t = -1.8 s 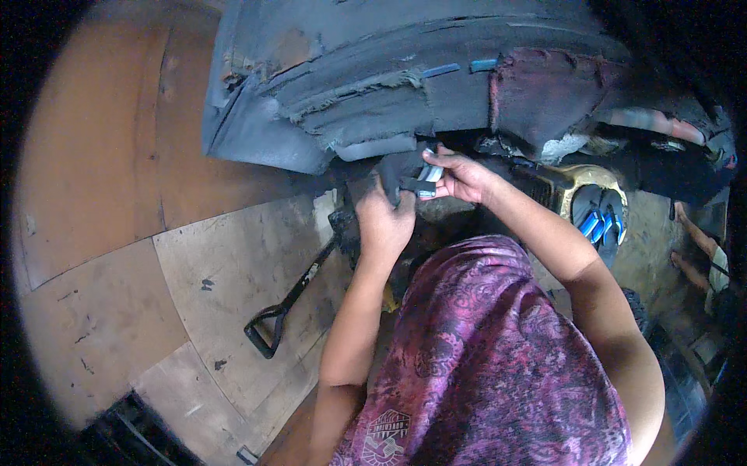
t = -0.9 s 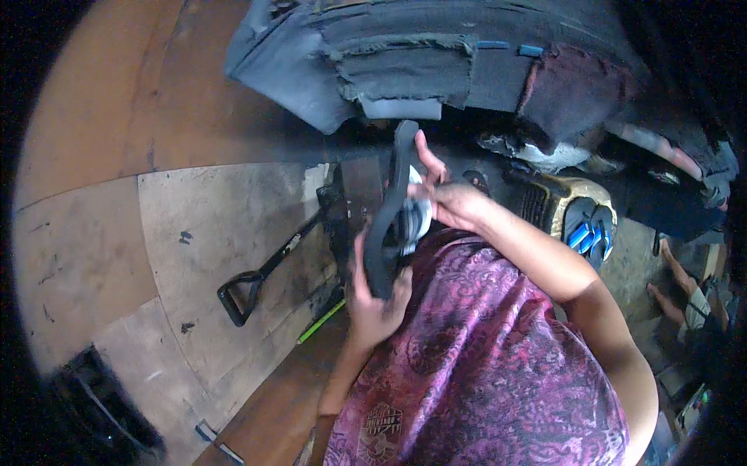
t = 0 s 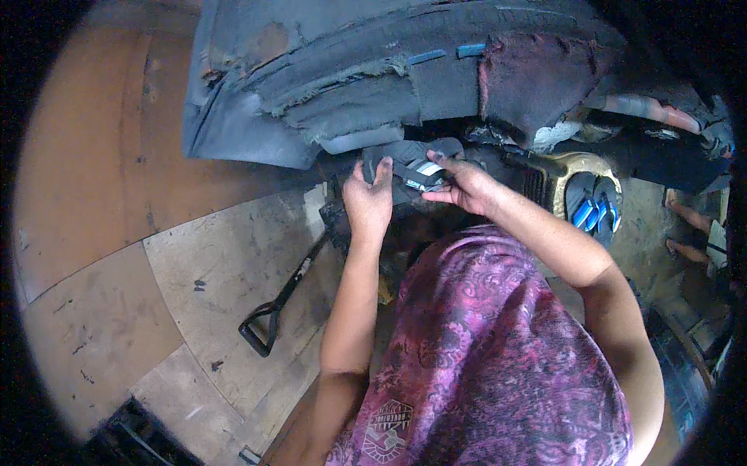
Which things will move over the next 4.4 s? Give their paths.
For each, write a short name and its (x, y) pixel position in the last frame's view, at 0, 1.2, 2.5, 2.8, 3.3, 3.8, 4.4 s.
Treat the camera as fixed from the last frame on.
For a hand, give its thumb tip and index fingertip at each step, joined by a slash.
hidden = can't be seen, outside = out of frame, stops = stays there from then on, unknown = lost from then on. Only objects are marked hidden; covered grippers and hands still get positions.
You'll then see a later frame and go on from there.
black flip-flop with grey and white straps: (411, 163) (385, 173) (396, 240) (415, 210) (406, 172) (415, 205) (413, 165)
left hand: (388, 159)/(379, 160) (388, 200)/(352, 163) (397, 190)/(389, 171) (418, 153)/(408, 144) (404, 160)/(395, 151) (405, 158)/(394, 174) (414, 165)/(402, 148)
right hand: (434, 154)/(426, 160) (405, 148)/(397, 135) (405, 236)/(389, 161) (411, 187)/(395, 150) (419, 207)/(401, 167) (414, 220)/(395, 185) (441, 197)/(423, 165)

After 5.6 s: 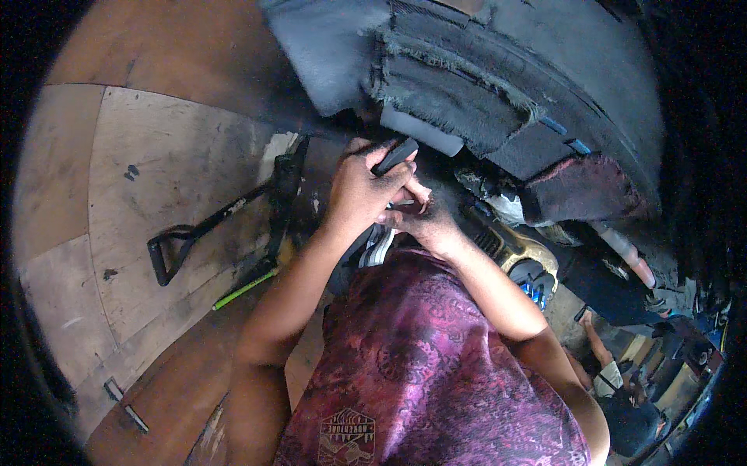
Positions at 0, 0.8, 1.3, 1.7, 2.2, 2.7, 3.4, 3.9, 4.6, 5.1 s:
black flip-flop with grey and white straps: (373, 227) (398, 191) (388, 214) (429, 176) (415, 165) (401, 214) (425, 165) (406, 204) (407, 177) (406, 163)
left hand: (404, 170)/(403, 153) (409, 187)/(408, 147) (418, 162)/(410, 154) (421, 195)/(425, 164) (426, 166)/(413, 150) (427, 154)/(408, 152) (429, 177)/(413, 150) (425, 157)/(413, 151) (387, 193)/(379, 166) (410, 164)/(390, 151)
right hand: (376, 220)/(382, 172) (397, 214)/(414, 156) (411, 191)/(411, 155) (432, 209)/(429, 168) (407, 199)/(412, 161) (401, 212)/(404, 177) (419, 195)/(415, 167) (399, 212)/(409, 171) (445, 181)/(431, 174) (422, 170)/(409, 160)

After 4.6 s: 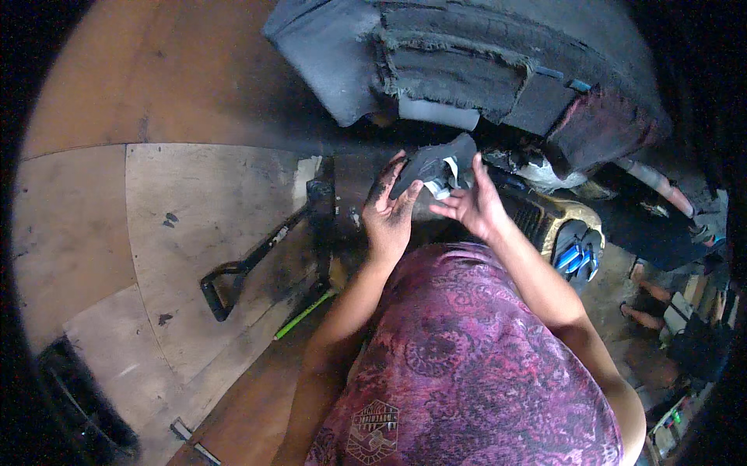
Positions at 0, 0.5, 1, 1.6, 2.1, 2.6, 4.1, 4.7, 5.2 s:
black flip-flop with grey and white straps: (434, 167) (430, 154) (437, 157) (413, 168) (408, 188) (410, 197) (417, 197) (437, 189) (430, 196)
left hand: (419, 184)/(405, 161) (433, 152)/(412, 145) (439, 153)/(418, 147) (412, 177)/(395, 163) (392, 231)/(380, 218) (411, 271)/(386, 223) (439, 187)/(412, 139) (451, 208)/(436, 154) (443, 174)/(420, 146)
right hand: (471, 162)/(456, 160) (446, 158)/(432, 152) (453, 160)/(438, 159) (437, 161)/(425, 148) (436, 177)/(439, 148) (423, 196)/(457, 142) (433, 166)/(427, 138) (443, 180)/(456, 130) (436, 164)/(425, 144)

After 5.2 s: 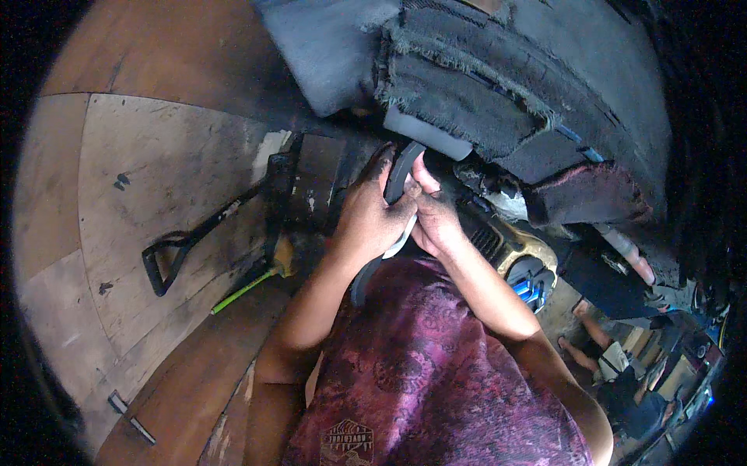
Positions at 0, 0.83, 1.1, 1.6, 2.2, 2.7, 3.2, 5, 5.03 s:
black flip-flop with grey and white straps: (392, 210) (404, 203) (391, 200) (406, 209) (400, 206) (392, 221) (414, 210) (380, 210) (382, 209)
left hand: (413, 191)/(395, 155) (413, 210)/(404, 160) (404, 212)/(388, 162) (417, 184)/(412, 150) (409, 210)/(399, 156) (423, 185)/(414, 149) (425, 233)/(420, 173) (401, 175)/(399, 157) (402, 173)/(401, 157)
right hand: (407, 178)/(401, 152) (411, 182)/(427, 140) (398, 189)/(422, 150) (419, 166)/(411, 155) (411, 189)/(422, 153) (424, 162)/(409, 151) (423, 190)/(437, 154) (372, 227)/(413, 151) (375, 224)/(415, 151)

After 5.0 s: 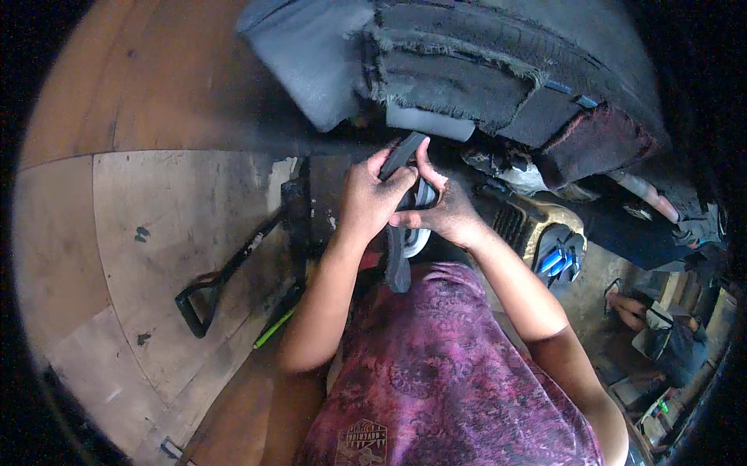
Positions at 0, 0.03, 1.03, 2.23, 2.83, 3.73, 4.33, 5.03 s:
black flip-flop with grey and white straps: (400, 210) (402, 208) (406, 180) (407, 176) (428, 181) (404, 186) (448, 168) (430, 158)
left hand: (413, 171)/(407, 154) (413, 169)/(409, 155) (425, 166)/(406, 153) (430, 163)/(409, 146) (437, 147)/(425, 138) (423, 161)/(404, 152) (423, 177)/(415, 160) (401, 166)/(391, 161)
right hand: (397, 227)/(418, 146) (399, 224)/(420, 146) (391, 223)/(397, 163) (394, 222)/(399, 165) (422, 207)/(423, 149) (393, 234)/(399, 172) (433, 206)/(418, 175) (418, 206)/(391, 173)

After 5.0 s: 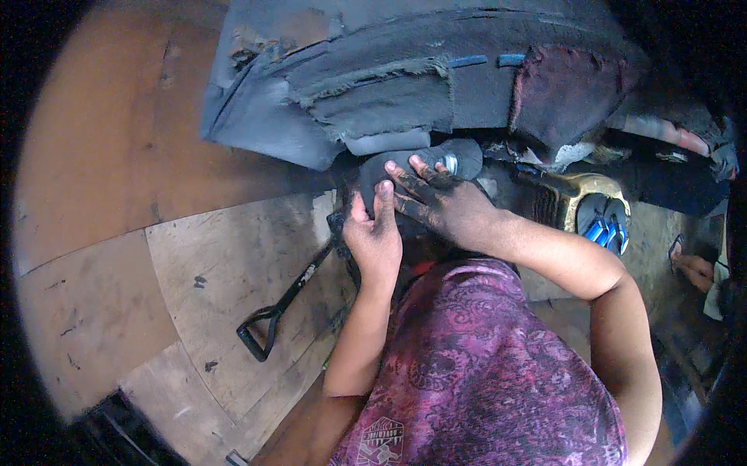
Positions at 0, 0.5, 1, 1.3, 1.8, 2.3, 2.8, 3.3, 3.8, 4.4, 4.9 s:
black flip-flop with grey and white straps: (418, 169) (364, 192) (383, 128) (424, 127) (440, 237) (394, 240) (398, 230) (413, 139) (404, 140) (455, 234) (439, 190)
left hand: (385, 185)/(383, 181) (317, 231)/(321, 221) (358, 234)/(350, 215) (419, 219)/(423, 200) (381, 282)/(378, 255) (360, 289)/(338, 271) (388, 293)/(365, 274) (406, 241)/(406, 215) (395, 234)/(415, 212) (380, 231)/(390, 218) (395, 191)/(396, 179)
right hand: (424, 216)/(387, 193) (372, 250)/(331, 230) (452, 203)/(438, 162) (522, 221)/(540, 172) (495, 199)/(506, 163) (423, 205)/(445, 168) (423, 192)/(420, 166) (534, 141)/(516, 99) (576, 196)/(549, 178) (529, 237)/(519, 196) (456, 225)/(446, 177)

